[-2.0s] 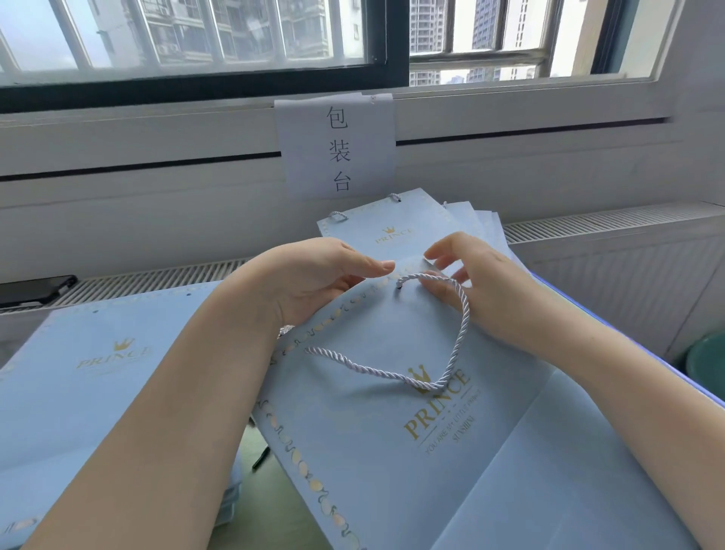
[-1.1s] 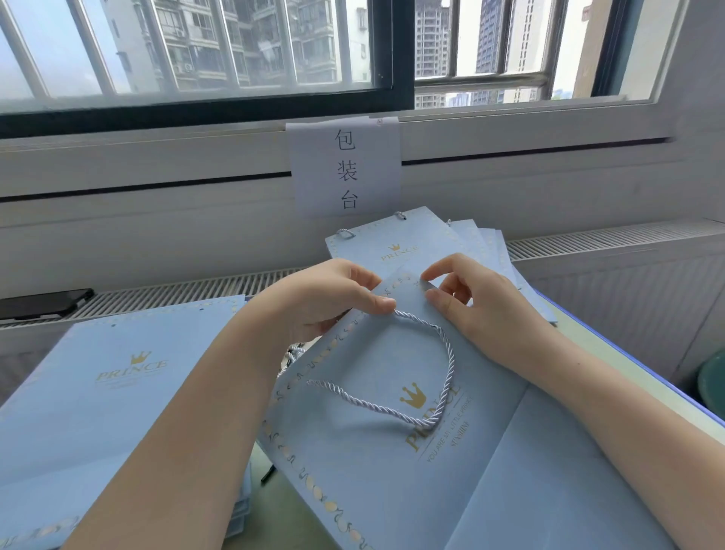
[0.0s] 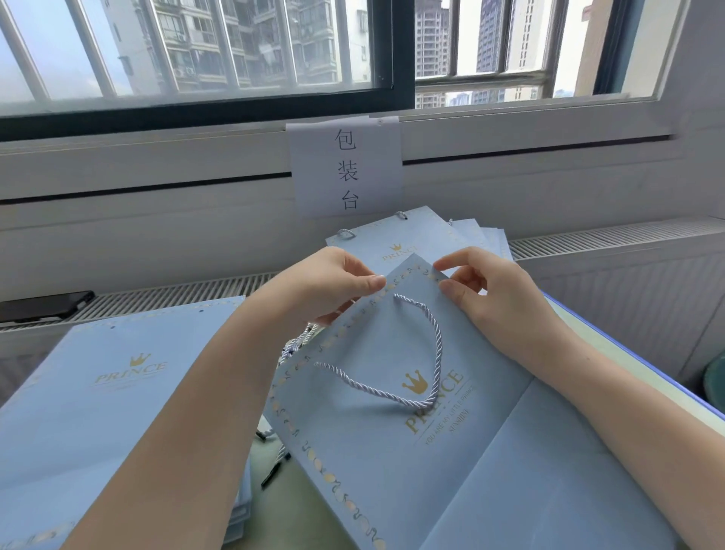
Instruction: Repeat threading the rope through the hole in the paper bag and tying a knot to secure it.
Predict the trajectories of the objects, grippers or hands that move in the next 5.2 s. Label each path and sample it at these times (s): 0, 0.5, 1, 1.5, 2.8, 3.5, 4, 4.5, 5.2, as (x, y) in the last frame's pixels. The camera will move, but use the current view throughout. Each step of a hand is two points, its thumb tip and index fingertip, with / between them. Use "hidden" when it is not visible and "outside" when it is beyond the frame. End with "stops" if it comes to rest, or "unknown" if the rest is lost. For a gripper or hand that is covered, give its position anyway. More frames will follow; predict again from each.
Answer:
light blue paper bag with rope handles: (464, 422) (450, 412) (403, 292) (440, 166) (436, 261) stops
light blue paper bag: (108, 411) (108, 411) (108, 411) (108, 411) (108, 411) (108, 411) (108, 411) (108, 411) (89, 423)
left hand: (384, 286)/(381, 295) (371, 272)/(379, 269) (291, 196)/(286, 156) (398, 280)/(399, 222) (392, 326)/(374, 299) (305, 256)/(291, 254) (240, 361)/(225, 358) (207, 345)/(201, 360) (176, 349)/(168, 350)
right hand: (439, 279)/(430, 269) (438, 257)/(436, 291) (473, 241)/(456, 267) (513, 195)/(448, 193) (508, 265)/(511, 260) (354, 403)/(342, 390) (371, 364)/(358, 365) (343, 357)/(314, 378) (210, 399)/(239, 405)

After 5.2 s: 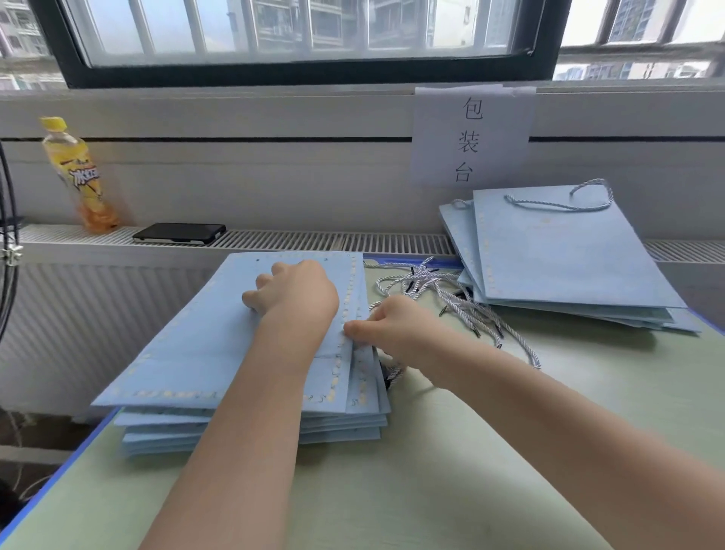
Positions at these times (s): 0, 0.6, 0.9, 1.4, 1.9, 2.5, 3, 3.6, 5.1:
light blue paper bag: (249, 327) (419, 293) (477, 286) (485, 341) (535, 354) (605, 445) (615, 448) (593, 452) (622, 438)
twisted silver rope with black tips: hidden (529, 358) (543, 353) (650, 303) (627, 277) (536, 278) (555, 316) (512, 351) (530, 317)
left hand: (314, 282)/(303, 282) (341, 267)/(332, 270) (383, 249)/(380, 270) (403, 260)/(409, 257) (418, 286)/(422, 257) (458, 290)/(451, 280) (496, 299)/(490, 318) (452, 310)/(451, 302) (485, 284)/(485, 271)
right hand: (350, 327)/(383, 336) (508, 265)/(504, 283) (566, 259)/(544, 271) (669, 237)/(641, 223) (627, 236)/(605, 208) (562, 291)/(521, 261) (539, 283)/(515, 273) (485, 381)/(473, 366) (495, 306)/(510, 311)

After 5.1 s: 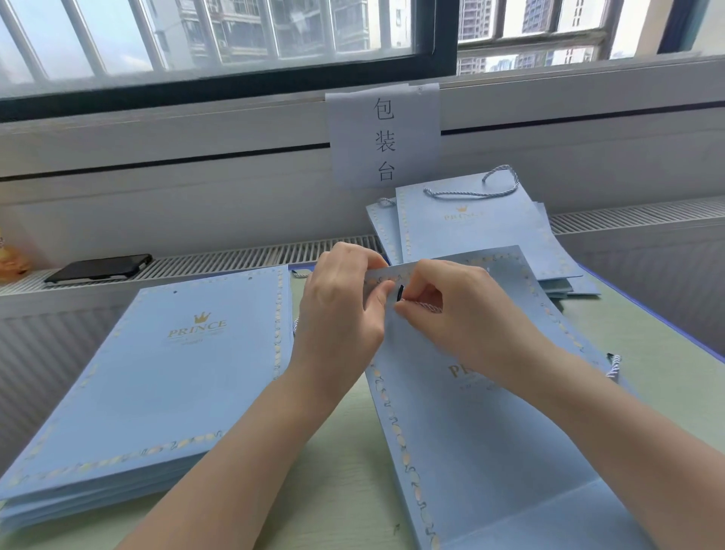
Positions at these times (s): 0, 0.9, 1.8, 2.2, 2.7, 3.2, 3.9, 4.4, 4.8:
light blue paper bag: (498, 414) (503, 414) (496, 414) (496, 414) (495, 414) (489, 405) (479, 417) (485, 428) (484, 428)
twisted silver rope with black tips: (431, 307) (418, 290) (431, 292) (422, 294) (403, 302) (425, 274) (430, 368) (439, 383) (441, 382)
left hand: (385, 281)/(383, 269) (383, 274)/(384, 270) (403, 285)/(411, 283) (400, 297)/(404, 281) (389, 309)/(386, 297) (372, 298)/(369, 288) (365, 301)/(370, 288) (406, 306)/(374, 301) (404, 306)/(373, 303)
right hand: (399, 301)/(411, 305) (406, 292)/(409, 294) (394, 292)/(406, 270) (409, 294)/(396, 271) (404, 298)/(391, 291) (457, 263)/(448, 266) (429, 288)/(434, 293) (436, 290)/(424, 284) (443, 286)/(435, 288)

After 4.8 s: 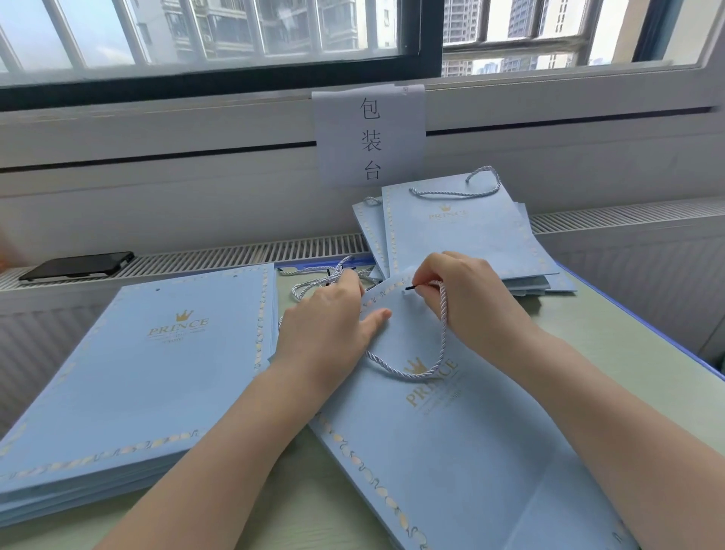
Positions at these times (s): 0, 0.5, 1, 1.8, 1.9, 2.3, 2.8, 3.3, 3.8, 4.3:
light blue paper bag: (464, 420) (464, 420) (462, 420) (458, 422) (456, 422) (448, 439) (449, 441) (448, 440) (455, 427) (441, 382)
twisted silver rope with black tips: (424, 376) (428, 382) (428, 383) (420, 379) (420, 379) (409, 394) (413, 405) (408, 418) (398, 362) (390, 314)
left hand: (388, 303)/(357, 299) (391, 297)/(358, 293) (391, 298)/(359, 291) (348, 286)/(363, 304) (341, 298)/(365, 306) (362, 328)/(381, 320) (339, 324)/(367, 320) (367, 296)/(372, 317) (365, 308)/(364, 305) (317, 271)/(327, 280)
right hand: (426, 283)/(418, 285) (459, 295)/(424, 293) (424, 280)/(417, 282) (402, 288)/(404, 289) (395, 286)/(395, 286) (378, 304)/(380, 301) (385, 297)/(388, 290) (379, 313)/(396, 316) (414, 273)/(423, 282) (465, 237)/(456, 239)

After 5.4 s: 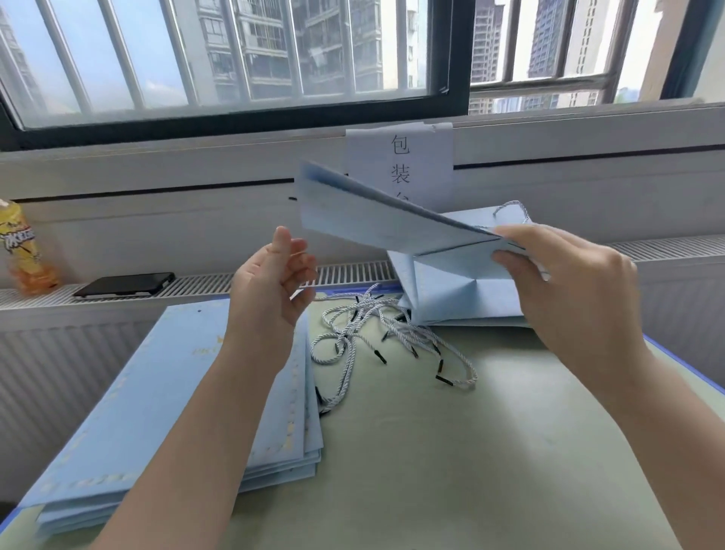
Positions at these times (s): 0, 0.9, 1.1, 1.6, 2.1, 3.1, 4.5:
light blue paper bag: (413, 227) (452, 365) (456, 377) (458, 422) (423, 439) (463, 482) (468, 493)
twisted silver rope with black tips: hidden hidden hidden hidden hidden (494, 271) (485, 381)
left hand: (286, 230)/(307, 246) (376, 301)/(365, 265) (375, 294)/(357, 262) (353, 299)/(357, 293) (317, 287)/(332, 294) (400, 342)/(402, 322) (426, 360)/(413, 347)
right hand: (505, 245)/(498, 234) (511, 255)/(510, 251) (515, 255)/(517, 261) (496, 279)/(487, 292) (466, 373)/(465, 384) (574, 196)/(574, 208) (478, 334)/(473, 346)

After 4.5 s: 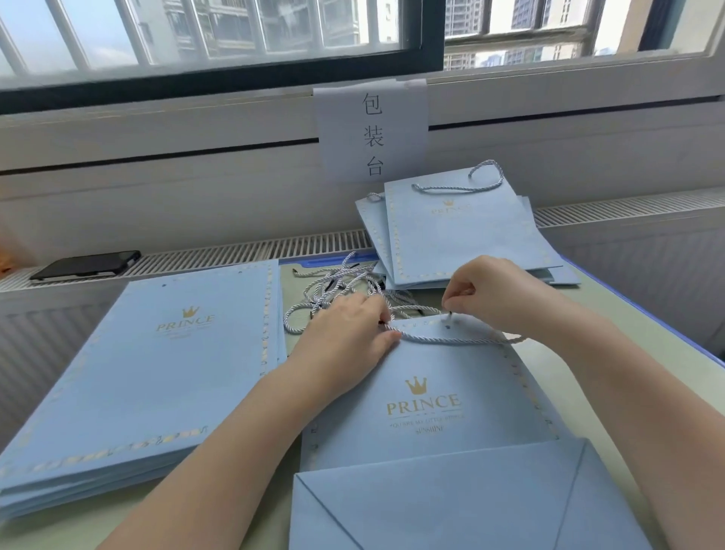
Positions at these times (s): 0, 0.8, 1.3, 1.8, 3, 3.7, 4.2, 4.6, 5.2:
light blue paper bag: (442, 448) (440, 457) (438, 441) (432, 453) (422, 452) (452, 440) (451, 451) stops
twisted silver rope with black tips: (459, 341) (473, 360) (462, 344) (471, 360) (463, 350) (356, 271) (389, 334) (477, 324) (458, 379)
left hand: (400, 324)/(388, 312) (405, 313)/(381, 321) (403, 288)/(378, 297) (417, 303)/(388, 306) (383, 274)/(369, 283) (214, 209)/(235, 215) (392, 285)/(410, 284) (369, 301)/(374, 286) (364, 305)/(373, 305)
right hand: (451, 295)/(447, 308) (441, 308)/(440, 318) (438, 306)/(434, 303) (452, 318)/(442, 323) (438, 292)/(425, 302) (478, 299)/(464, 307) (384, 290)/(376, 308) (434, 240)/(420, 251) (405, 296)/(381, 307)

